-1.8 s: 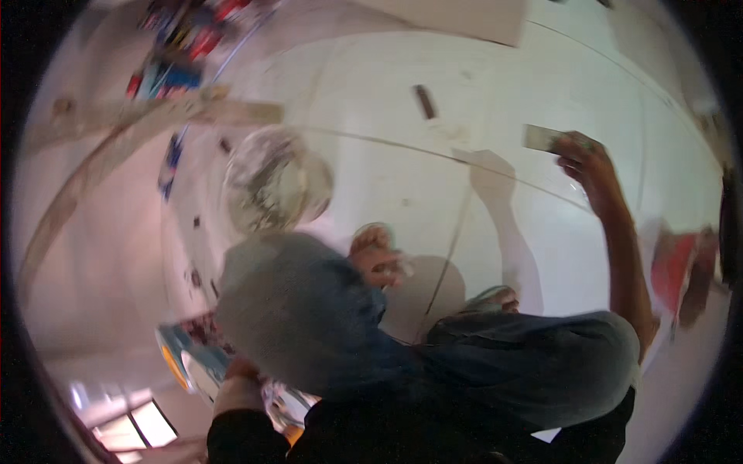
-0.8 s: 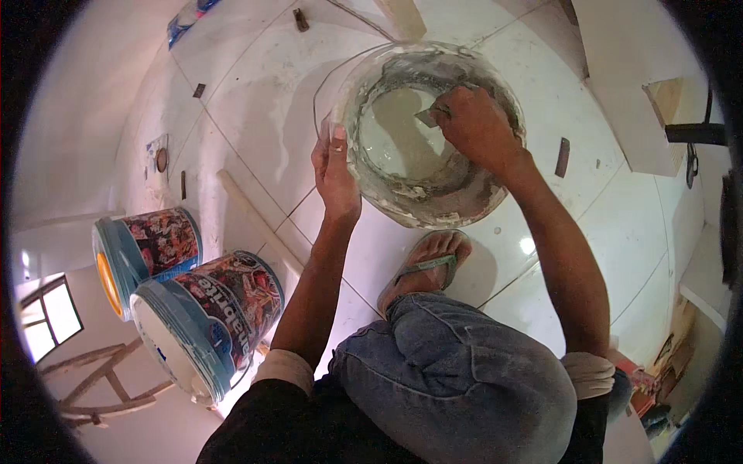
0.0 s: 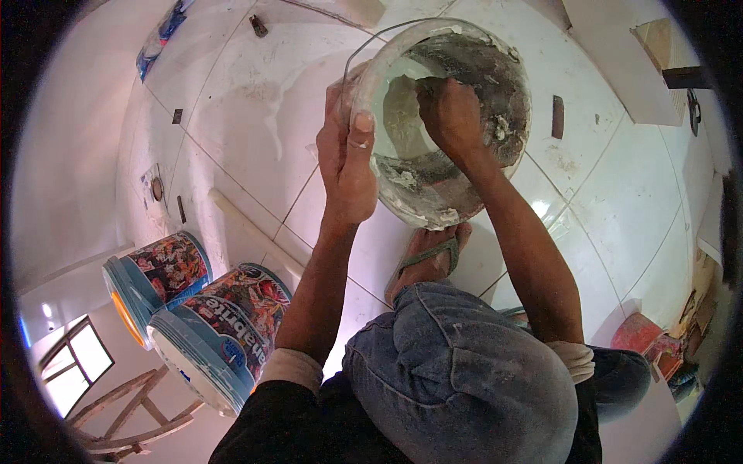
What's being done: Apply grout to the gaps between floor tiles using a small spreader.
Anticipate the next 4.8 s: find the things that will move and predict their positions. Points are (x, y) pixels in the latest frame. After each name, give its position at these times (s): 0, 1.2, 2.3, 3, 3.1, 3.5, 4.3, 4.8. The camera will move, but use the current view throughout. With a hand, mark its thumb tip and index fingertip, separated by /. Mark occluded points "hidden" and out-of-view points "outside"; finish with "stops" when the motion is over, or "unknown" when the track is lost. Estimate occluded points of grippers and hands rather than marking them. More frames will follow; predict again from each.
small grout spreader with green handle: (423, 88) hidden (427, 71) (444, 68) (448, 64) (468, 82) (580, 178) (575, 220)
grout-stained bucket with wire handle: (441, 123) (451, 120) (391, 102) (403, 99) (392, 101) (325, 101) (295, 94) (295, 94)
left hand: (365, 110)/(374, 71) (395, 109)/(393, 73) (267, 122)/(295, 97) (284, 108)/(315, 88) (280, 113)/(306, 92) (225, 145)/(247, 117) (375, 172)/(354, 146) (378, 171)/(362, 143)
right hand: (419, 94)/(422, 93) (424, 99)/(428, 100) (434, 70)/(434, 76) (459, 67)/(455, 71) (467, 65)/(462, 70) (488, 83)/(475, 84) (592, 192)/(584, 188) (582, 227)/(576, 221)

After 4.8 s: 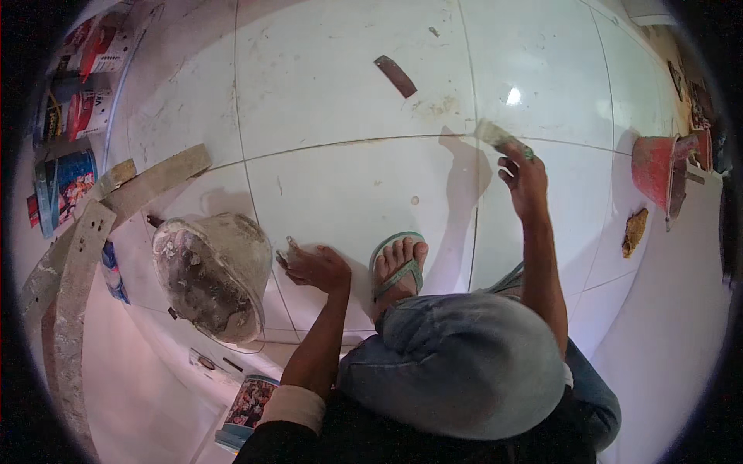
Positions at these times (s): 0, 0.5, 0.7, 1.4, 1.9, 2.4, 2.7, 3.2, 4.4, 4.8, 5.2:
small grout spreader with green handle: (502, 139) (460, 149) (455, 146) (442, 148) (459, 141) (411, 141) (343, 147) (500, 153) (495, 135) (487, 133) (447, 133)
left hand: (319, 243)/(290, 237) (274, 188)/(247, 185) (281, 186)/(255, 181) (279, 187)/(256, 179) (283, 186)/(261, 176) (283, 186)/(261, 180) (284, 186)/(261, 180) (283, 188)/(259, 179) stops
right hand: (512, 142)/(504, 138) (469, 167)/(464, 153) (462, 167)/(459, 154) (454, 158)/(450, 145) (461, 140)/(468, 154) (412, 138)/(425, 143) (347, 145)/(361, 152) (503, 151)/(501, 153) (492, 137)/(490, 137) (484, 134)/(482, 137) (457, 134)/(456, 135)

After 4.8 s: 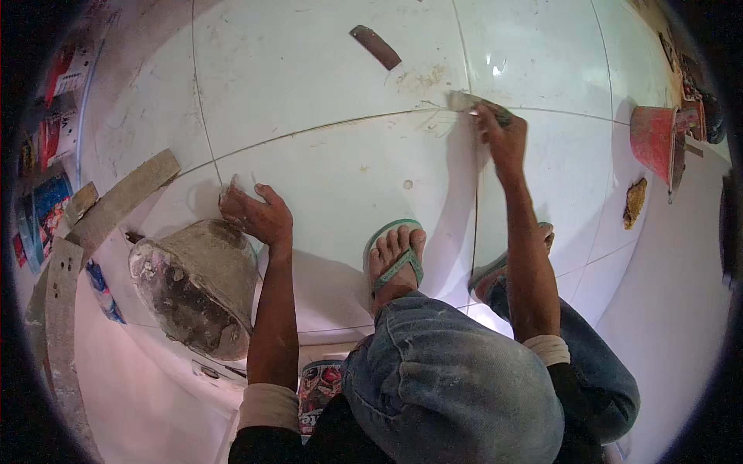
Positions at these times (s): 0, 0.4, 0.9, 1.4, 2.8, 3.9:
small grout spreader with green handle: (476, 106) (431, 108) (445, 111) (430, 127) (487, 110) (514, 143)
right hand: (473, 107)/(470, 109) (444, 108)/(442, 110) (447, 126)/(442, 119) (445, 128)/(437, 124) (500, 118)/(485, 111) (525, 147)/(521, 138)

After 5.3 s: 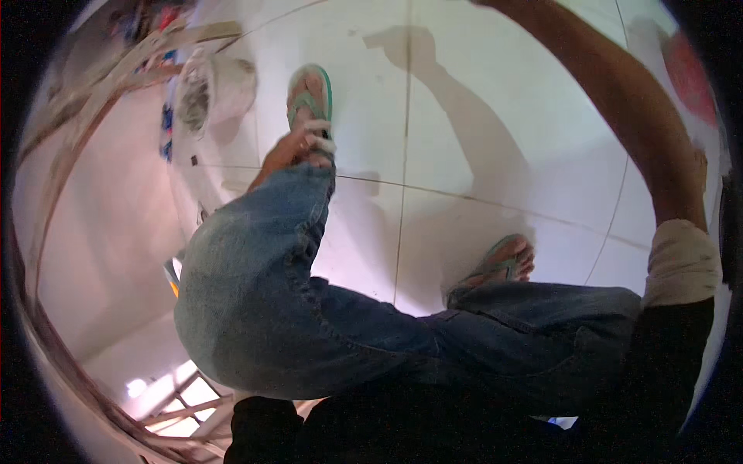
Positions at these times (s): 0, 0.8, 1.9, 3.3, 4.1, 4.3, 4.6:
small grout spreader with green handle: hidden (416, 39) outside (426, 25) outside outside (418, 31)
left hand: (313, 152)/(323, 139) (345, 93)/(322, 85) stops
right hand: (533, 7)/(533, 17) (435, 50)/(418, 44) outside (432, 19)/(429, 22) outside outside (424, 31)/(424, 32)

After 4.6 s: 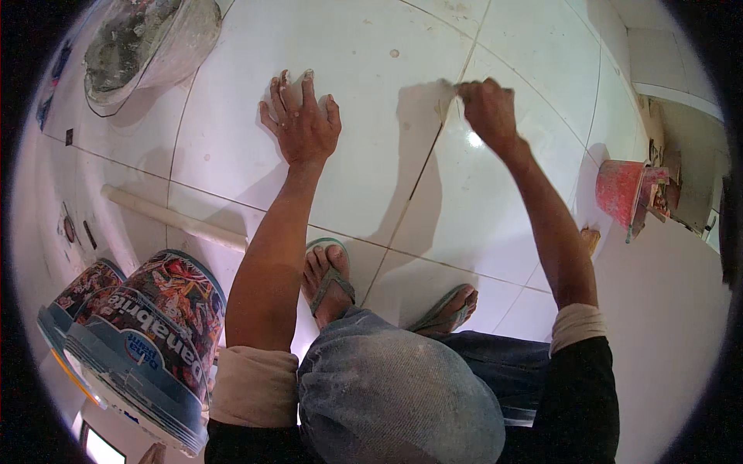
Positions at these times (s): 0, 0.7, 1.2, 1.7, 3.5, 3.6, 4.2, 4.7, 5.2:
small grout spreader with green handle: (459, 88) (473, 111) (454, 113) (484, 107) (466, 32) (463, 34) (473, 87) (473, 120) (459, 129)
right hand: (469, 95)/(461, 92) (489, 125)/(473, 110) (472, 119)/(463, 116) (503, 125)/(489, 106) (481, 32)/(473, 28) (482, 34)/(474, 31) (488, 89)/(479, 87) (483, 123)/(476, 119) (475, 137)/(464, 122)

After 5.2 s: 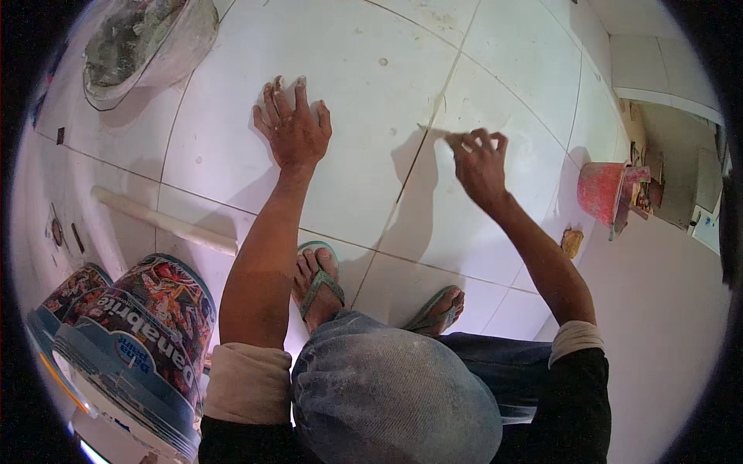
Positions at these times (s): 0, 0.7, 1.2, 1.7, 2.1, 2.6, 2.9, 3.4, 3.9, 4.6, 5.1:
small grout spreader with green handle: (447, 137) (426, 143) (441, 122) (442, 166) (449, 120) (446, 150) (438, 115) (440, 114) (449, 113) (453, 113) (463, 86)
right hand: (462, 144)/(452, 130) (440, 146)/(433, 143) (453, 127)/(450, 129) (459, 182)/(443, 164) (461, 132)/(455, 130) (467, 168)/(448, 150) (464, 136)/(442, 116) (469, 131)/(446, 116) (476, 129)/(454, 112) (481, 122)/(454, 113) (483, 102)/(463, 90)

